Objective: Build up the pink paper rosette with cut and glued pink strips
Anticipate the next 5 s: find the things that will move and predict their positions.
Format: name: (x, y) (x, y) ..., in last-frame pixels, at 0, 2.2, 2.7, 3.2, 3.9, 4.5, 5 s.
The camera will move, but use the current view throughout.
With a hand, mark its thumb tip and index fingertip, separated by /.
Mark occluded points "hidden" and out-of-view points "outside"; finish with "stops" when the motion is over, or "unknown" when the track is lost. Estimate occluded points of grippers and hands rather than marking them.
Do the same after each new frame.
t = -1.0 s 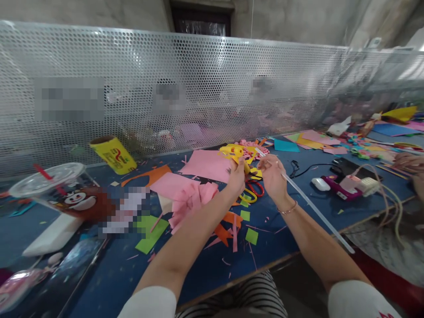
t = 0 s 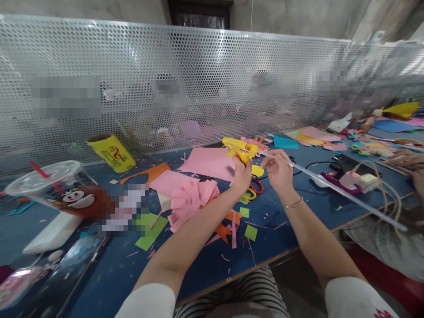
long translucent glue stick: (338, 188) (333, 207) (322, 196) (341, 206) (329, 208) (319, 203) (315, 199)
right hand: (275, 156)/(268, 155) (266, 159)/(260, 156) (268, 159)/(269, 158) (264, 162)/(263, 161) (265, 161)/(266, 161) (266, 159)/(266, 155) (268, 158)/(266, 153)

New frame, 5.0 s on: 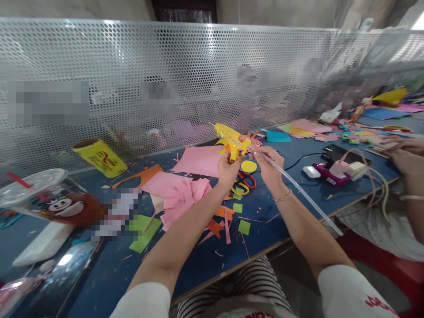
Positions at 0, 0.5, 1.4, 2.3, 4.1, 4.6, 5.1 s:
yellow hot glue gun: (233, 140) (232, 148) (238, 149) (242, 149) (267, 144) (256, 153) (245, 157)
long translucent glue stick: (302, 191) (307, 176) (322, 183) (327, 189) (311, 180) (305, 182) (298, 176)
left hand: (244, 156)/(237, 154) (254, 161)/(245, 168) (260, 163)/(249, 169) (259, 167)/(251, 173) (237, 177)/(236, 165) (191, 220)/(191, 203) (194, 233)/(198, 218)
right hand: (256, 153)/(254, 149) (257, 156)/(255, 152) (262, 157)/(261, 154) (263, 158)/(264, 155) (258, 154)/(256, 152) (249, 160)/(250, 158) (240, 168)/(241, 166)

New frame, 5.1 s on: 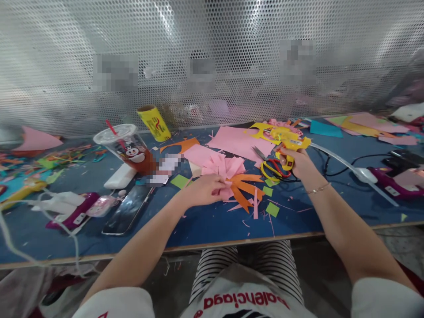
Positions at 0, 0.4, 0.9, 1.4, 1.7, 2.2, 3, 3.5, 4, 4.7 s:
yellow hot glue gun: (289, 140) (291, 139) (299, 139) (302, 138) (300, 137) (287, 146) (248, 180) (245, 182) (246, 185) (246, 187)
long translucent glue stick: (354, 169) (350, 166) (361, 176) (364, 177) (362, 173) (358, 162) (334, 199) (330, 217) (331, 224) (306, 242)
pink paper rosette with orange tails: (223, 175) (223, 174) (217, 161) (227, 151) (223, 177) (221, 181) stops
left hand: (225, 198)/(229, 188) (219, 195)/(230, 185) (207, 161)/(213, 158) (210, 172)/(218, 170) (219, 209)/(226, 198) (238, 171)/(234, 167) (220, 175)/(226, 170) (217, 175)/(223, 171) (219, 176)/(227, 169) (220, 176)/(225, 172)
right hand: (281, 150)/(281, 148) (282, 149)/(283, 147) (289, 145)/(290, 142) (290, 145)/(291, 142) (289, 145)/(290, 143) (277, 156)/(277, 153) (248, 183)/(255, 185) (250, 183)/(252, 187) (255, 185)/(252, 185) (254, 185)/(254, 185)

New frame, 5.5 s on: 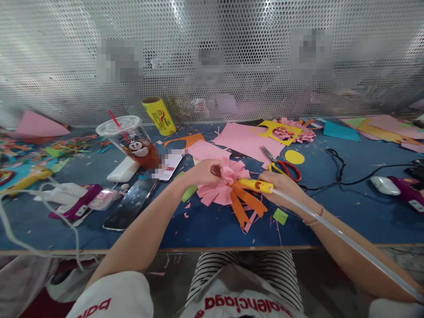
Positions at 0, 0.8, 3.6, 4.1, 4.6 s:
yellow hot glue gun: (256, 185) (253, 187) hidden hidden (286, 153)
long translucent glue stick: (348, 240) (350, 235) hidden hidden (372, 211)
left hand: (222, 181)/(220, 176) (216, 181)/(215, 177) (227, 179)/(234, 179) (236, 182)/(240, 179) (245, 219)/(250, 197)

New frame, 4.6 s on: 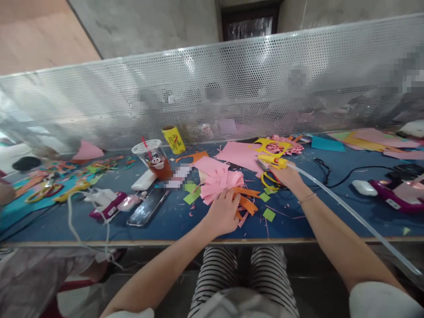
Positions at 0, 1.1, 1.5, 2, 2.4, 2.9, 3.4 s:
pink paper rosette with orange tails: (222, 186) (218, 173) (254, 217) (252, 210) (251, 210) (241, 202) (236, 202)
left hand: (239, 216)/(243, 197) (198, 174)/(197, 176) (255, 249)/(263, 240) (250, 237)/(252, 207) (250, 229)/(255, 216) (240, 219)/(241, 211) (231, 188)/(232, 176)

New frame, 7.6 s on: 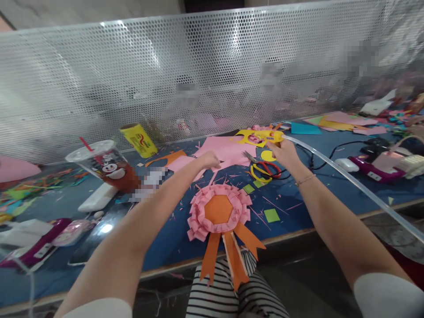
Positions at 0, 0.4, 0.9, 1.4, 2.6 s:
yellow hot glue gun: (270, 137) (252, 153) (251, 159) stops
long translucent glue stick: (354, 181) (324, 145) (312, 142) stops
right hand: (268, 143)/(267, 145) (251, 161)/(254, 160) (250, 165)/(255, 166) (249, 163)/(254, 167) (249, 166)/(256, 170)

